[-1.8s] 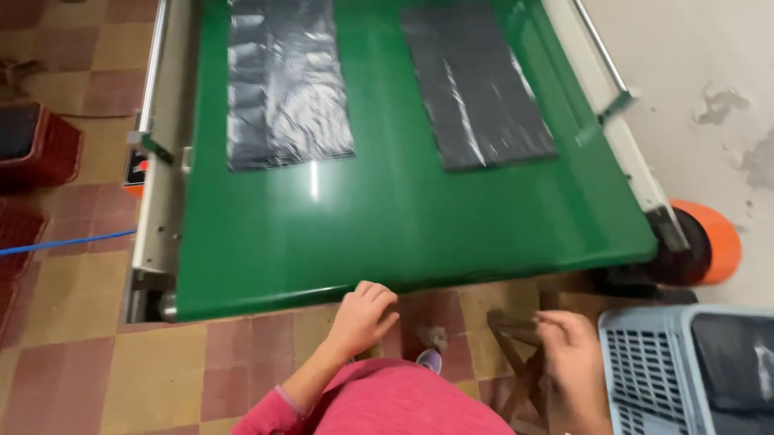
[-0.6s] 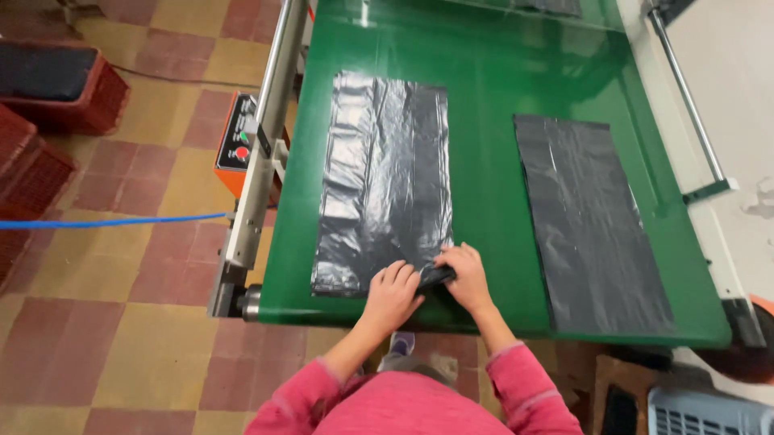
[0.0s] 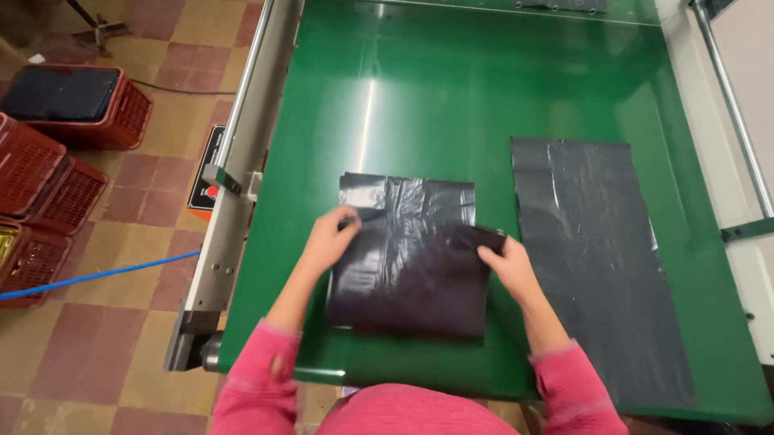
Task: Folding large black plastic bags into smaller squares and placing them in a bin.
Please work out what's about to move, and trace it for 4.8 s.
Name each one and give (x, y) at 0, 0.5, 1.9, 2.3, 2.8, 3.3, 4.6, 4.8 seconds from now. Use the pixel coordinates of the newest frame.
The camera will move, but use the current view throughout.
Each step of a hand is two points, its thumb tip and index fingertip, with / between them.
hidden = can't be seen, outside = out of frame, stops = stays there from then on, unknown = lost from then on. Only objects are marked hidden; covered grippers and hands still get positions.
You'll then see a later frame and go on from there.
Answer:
black plastic bag: (409, 263) (415, 243) (425, 295) stops
black plastic bag: (595, 266) (595, 266) (595, 266) (595, 266) (583, 256) (551, 278) (564, 295) (582, 309)
left hand: (357, 226)/(353, 221) (378, 203)/(364, 186) (408, 263)/(403, 275) (484, 345)/(491, 312) (550, 372)/(554, 362) (513, 225)/(506, 219) (519, 338)/(517, 321) (556, 341)/(542, 334)
right hand: (480, 251)/(478, 238) (444, 200)/(449, 183) (434, 330)/(432, 317) (500, 399)/(514, 360) (655, 403)/(654, 364) (632, 231)/(631, 225) (592, 344)/(589, 318) (559, 363)/(560, 339)

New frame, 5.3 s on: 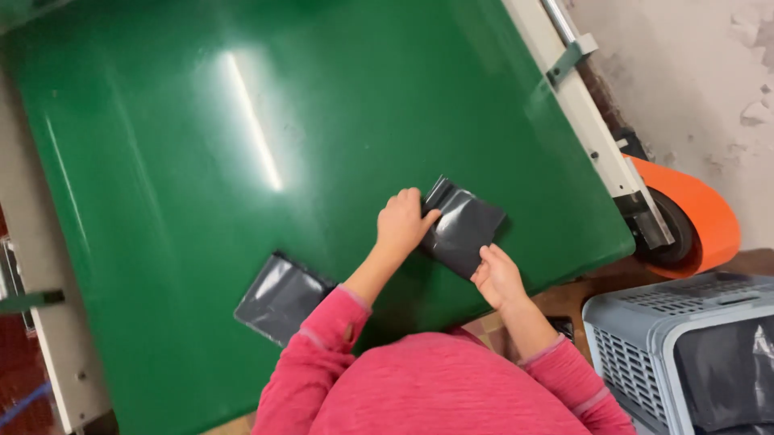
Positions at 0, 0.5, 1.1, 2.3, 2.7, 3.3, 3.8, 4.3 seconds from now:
black plastic bag: (281, 300) (281, 300) (312, 303) outside hidden hidden hidden hidden
black plastic bag: (462, 226) (362, 272) (319, 289) outside outside hidden hidden hidden
black plastic bag: hidden hidden hidden hidden hidden (74, 206) (74, 206) (151, 309)
left hand: (438, 212)/(418, 204) (323, 285)/(308, 276) (297, 276)/(279, 263) (428, 332)/(424, 315) (453, 361)/(453, 339) (415, 425)/(411, 413) (212, 407)/(204, 397) (215, 379)/(212, 375)
right hand: (483, 248)/(484, 249) (380, 281)/(382, 250) (329, 298)/(337, 273) outside outside (563, 396)/(563, 386) (340, 351)/(337, 344) (324, 320)/(333, 308)

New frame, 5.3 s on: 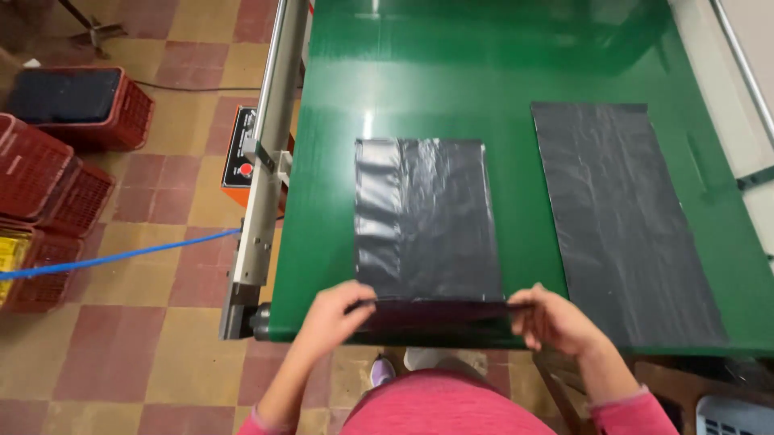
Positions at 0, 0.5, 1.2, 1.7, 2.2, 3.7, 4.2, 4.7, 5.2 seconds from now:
black plastic bag: (427, 230) (437, 212) (426, 230) (437, 256) (458, 260) (460, 245) stops
black plastic bag: (619, 220) (619, 220) (619, 220) (619, 220) (619, 220) (573, 223) (580, 232) (591, 239) (602, 262)
left hand: (370, 309)/(370, 296) (385, 164)/(379, 159) (330, 222)/(363, 223) (385, 297)/(380, 294) (431, 239)/(414, 240) (530, 173)/(517, 171) (507, 190)/(524, 202) (547, 270)/(548, 248) (594, 222)/(577, 239)
right hand: (527, 289)/(512, 311) (476, 163)/(484, 154) (470, 270)/(467, 259) (412, 310)/(407, 284) (462, 291)/(456, 281) (622, 169)/(626, 158) (651, 220)/(654, 209) (618, 269)/(618, 249) (611, 294)/(604, 284)

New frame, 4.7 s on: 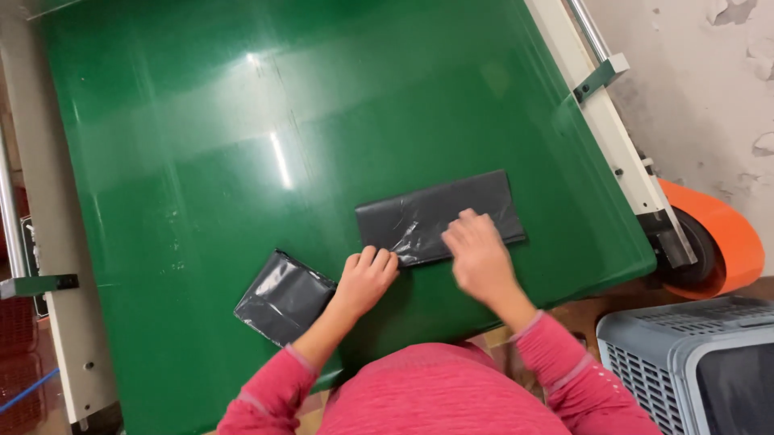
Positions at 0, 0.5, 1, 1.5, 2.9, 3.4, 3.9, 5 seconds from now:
black plastic bag: (283, 300) (283, 300) (283, 300) (290, 314) outside hidden hidden hidden
black plastic bag: (435, 220) (469, 228) (490, 232) (316, 282) outside outside hidden hidden
black plastic bag: hidden hidden hidden hidden hidden (156, 68) (156, 68) (255, 218)
left hand: (396, 274)/(388, 251) (437, 197)/(433, 215) (452, 217)/(449, 214) (271, 280)/(257, 276) unknown
right hand: (455, 256)/(446, 237) (480, 263)/(473, 253) (492, 248)/(491, 234) (325, 309)/(326, 288) outside outside (381, 354)/(375, 334) (322, 319)/(336, 318)

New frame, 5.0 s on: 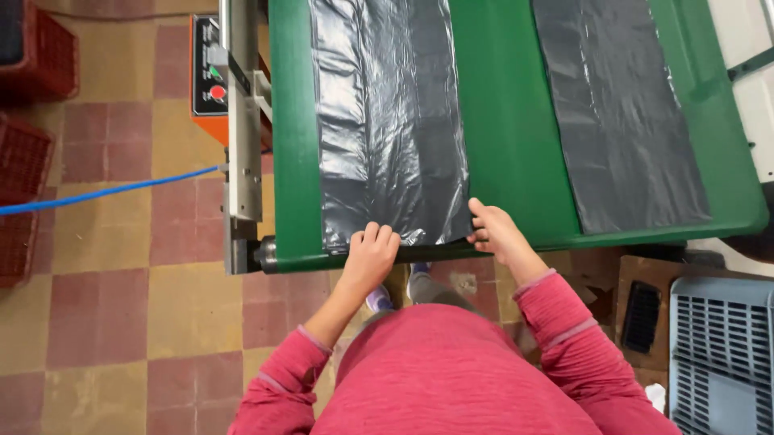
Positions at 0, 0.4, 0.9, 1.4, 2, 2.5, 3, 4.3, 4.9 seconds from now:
black plastic bag: (389, 115) (390, 122) (426, 153) (411, 154) (414, 162) (429, 163) (431, 176) (411, 175) (411, 175)
black plastic bag: (617, 103) (617, 103) (617, 103) (617, 103) (617, 103) (617, 103) (617, 103) (613, 116) (551, 128)
left hand: (390, 248)/(391, 244) (402, 254)/(395, 226) (393, 194)/(391, 181) (369, 80)/(361, 78) (319, 137)/(353, 137) (381, 214)/(380, 203) (409, 146)/(404, 161) (582, 132)/(571, 137) (522, 63)/(508, 65)
right hand: (476, 203)/(472, 214) (460, 212)/(476, 180) (558, 170)/(532, 197) (459, 72)/(469, 49) (477, 162)/(473, 150) (445, 208)/(434, 183) (455, 198)/(450, 194) (717, 132)/(721, 121) (593, 60)/(600, 42)

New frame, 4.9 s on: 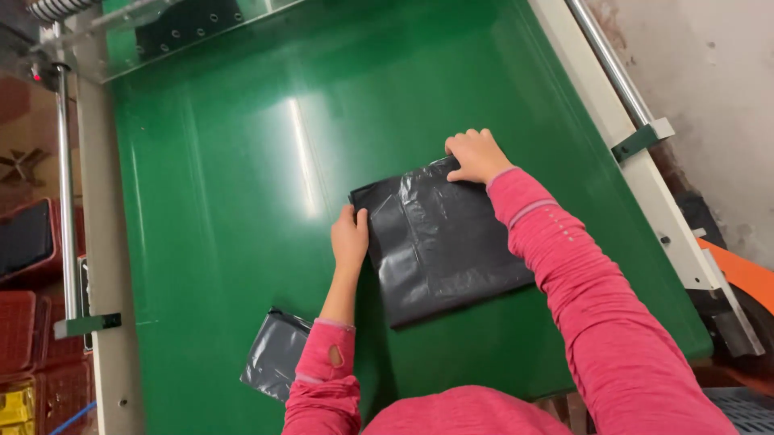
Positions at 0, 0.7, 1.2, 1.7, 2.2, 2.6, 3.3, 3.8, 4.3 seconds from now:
black plastic bag: (277, 354) (277, 354) (277, 354) (277, 354) (277, 354) (453, 349) (357, 389) outside hidden
black plastic bag: (443, 242) (445, 272) (484, 276) (508, 268) (356, 309) (484, 329) (360, 378) outside hidden
left hand: (365, 210)/(356, 211) (384, 308)/(362, 282) (455, 300)/(449, 306) (478, 260)/(460, 248) (282, 361)/(268, 352) (441, 336)/(433, 307) (349, 407)/(338, 397) (436, 399)/(436, 386) outside
right hand: (448, 176)/(450, 155) (487, 300)/(480, 293) (465, 350)/(451, 334) (524, 290)/(509, 281) (358, 330)/(363, 317) (474, 368)/(491, 361) (375, 398)/(377, 380) outside outside

